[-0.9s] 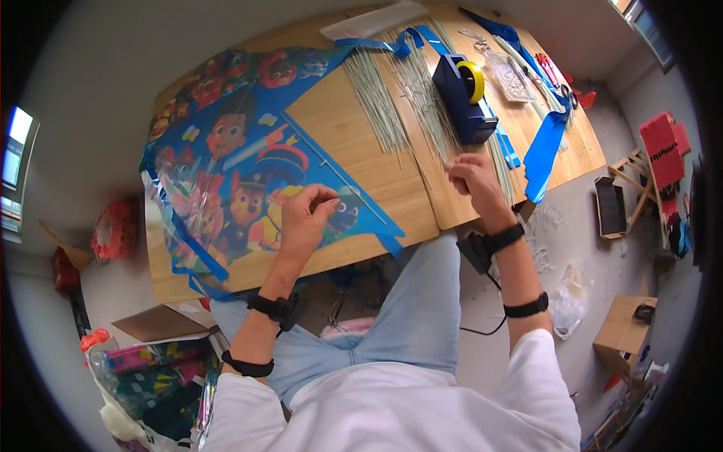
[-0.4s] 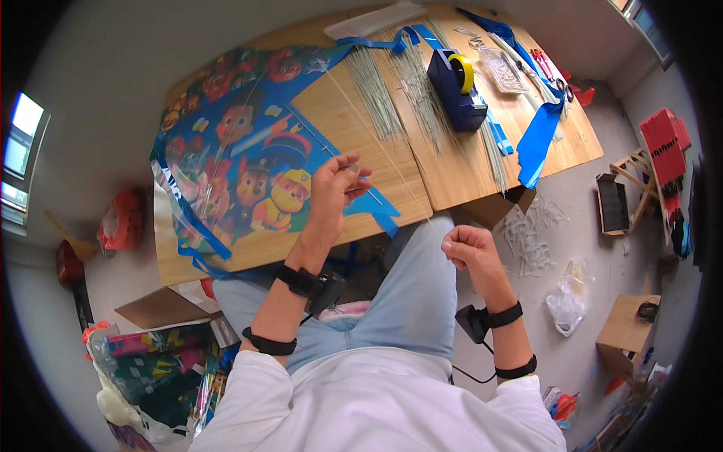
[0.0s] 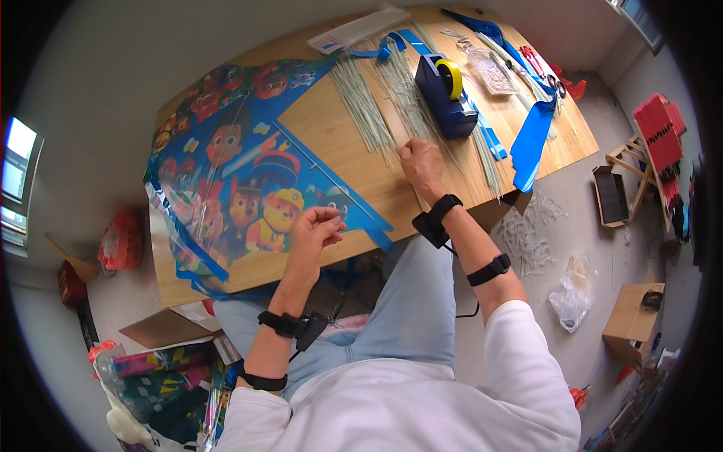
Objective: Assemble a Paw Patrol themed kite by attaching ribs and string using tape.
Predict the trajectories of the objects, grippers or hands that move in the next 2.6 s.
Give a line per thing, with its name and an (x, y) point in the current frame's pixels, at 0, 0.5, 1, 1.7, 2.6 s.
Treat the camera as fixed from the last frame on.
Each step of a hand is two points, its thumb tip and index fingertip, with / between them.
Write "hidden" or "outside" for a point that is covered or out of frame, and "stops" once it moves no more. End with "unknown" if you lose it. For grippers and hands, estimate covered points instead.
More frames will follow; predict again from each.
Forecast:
thin pale kite rib: hidden hidden (352, 178) (353, 207) (352, 232)
left hand: (335, 218)/(335, 214) (340, 223)/(341, 221) (339, 176)/(352, 180) (331, 193)/(333, 197) (341, 221)/(342, 225)
right hand: (400, 151)/(406, 155) (459, 164)/(461, 164) (431, 250)/(439, 252) (427, 249)/(430, 249) (452, 94)/(454, 98)

